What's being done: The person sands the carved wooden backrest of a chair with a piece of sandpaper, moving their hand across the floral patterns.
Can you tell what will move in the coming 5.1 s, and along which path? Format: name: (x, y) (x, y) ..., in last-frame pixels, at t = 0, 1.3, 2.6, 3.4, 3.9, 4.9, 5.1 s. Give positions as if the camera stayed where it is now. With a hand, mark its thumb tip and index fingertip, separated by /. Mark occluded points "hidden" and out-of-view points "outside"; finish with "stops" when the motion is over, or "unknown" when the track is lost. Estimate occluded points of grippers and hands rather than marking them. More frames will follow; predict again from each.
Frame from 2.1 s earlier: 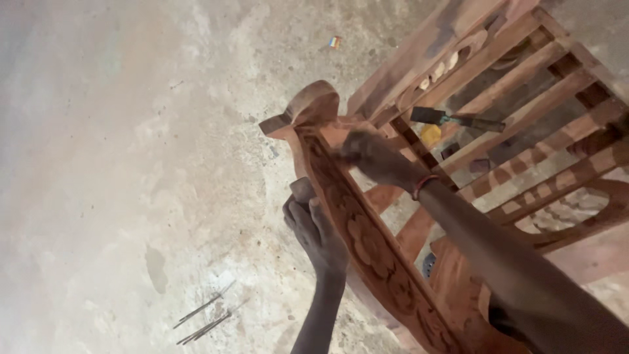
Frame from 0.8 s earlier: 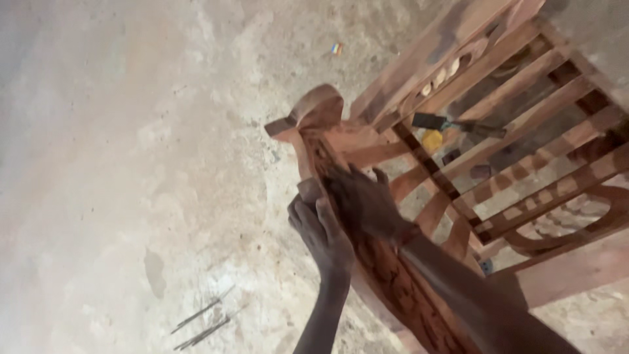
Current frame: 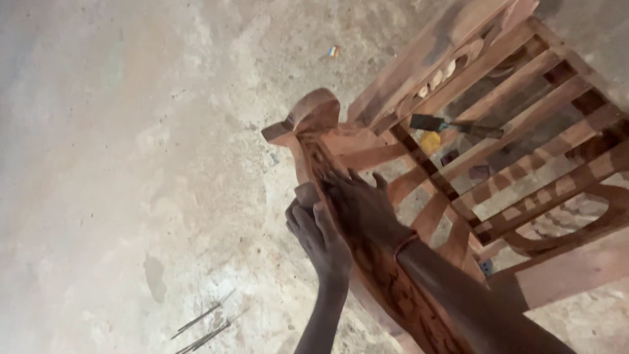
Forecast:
small dark piece of sandpaper: (331, 184) (330, 178) (346, 199) (341, 214) (337, 211) (357, 176) (338, 195)
right hand: (332, 202)/(321, 172) (334, 194)/(328, 169) (354, 200)/(346, 181) (344, 218)/(330, 190) (335, 219)/(323, 200) (361, 172)/(354, 174) (339, 196)/(331, 189)

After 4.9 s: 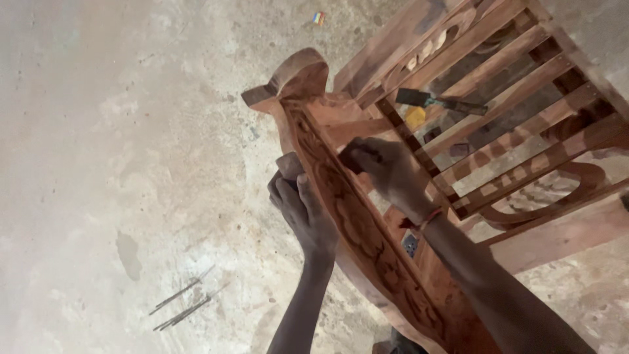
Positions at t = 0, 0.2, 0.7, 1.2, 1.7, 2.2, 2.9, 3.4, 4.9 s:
small dark piece of sandpaper: (351, 157) (331, 176) (334, 183) (341, 157) (327, 186) (332, 159) (324, 164) (328, 158) (327, 157)
right hand: (355, 153)/(347, 156) (332, 178)/(324, 171) (335, 183)/(325, 178) (344, 160)/(336, 153) (332, 179)/(320, 173) (332, 180)/(320, 176) (328, 164)/(325, 164) (330, 161)/(335, 166) (329, 161)/(332, 166)

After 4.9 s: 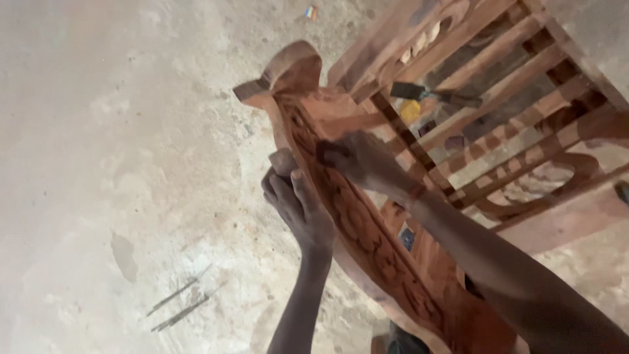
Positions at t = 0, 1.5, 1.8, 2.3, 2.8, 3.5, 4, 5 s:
small dark piece of sandpaper: (328, 152) (330, 165) (336, 159) (358, 197) (357, 171) (350, 161) (350, 164) (355, 178)
right hand: (330, 157)/(333, 162) (329, 177)/(322, 175) (331, 175)/(324, 173) (360, 195)/(347, 185) (357, 175)/(348, 164) (342, 168)/(345, 159) (335, 166)/(339, 165) (346, 177)/(352, 175)

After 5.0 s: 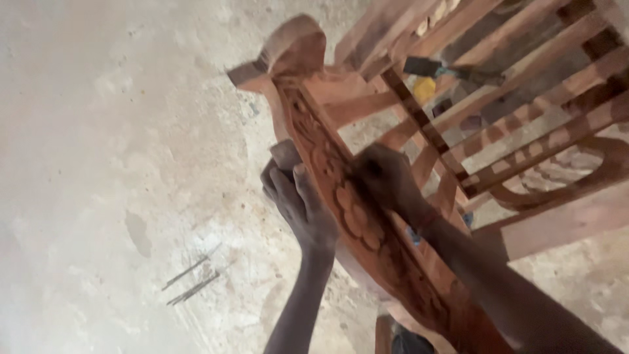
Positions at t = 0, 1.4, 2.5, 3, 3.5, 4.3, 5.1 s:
small dark piece of sandpaper: (361, 169) (356, 168) (361, 155) (359, 156) (351, 145) (376, 176) (381, 191)
right hand: (352, 168)/(358, 166) (349, 168)/(353, 164) (347, 158)/(359, 162) (348, 160)/(359, 168) (343, 148)/(352, 155) (361, 177)/(374, 185) (385, 212)/(370, 184)

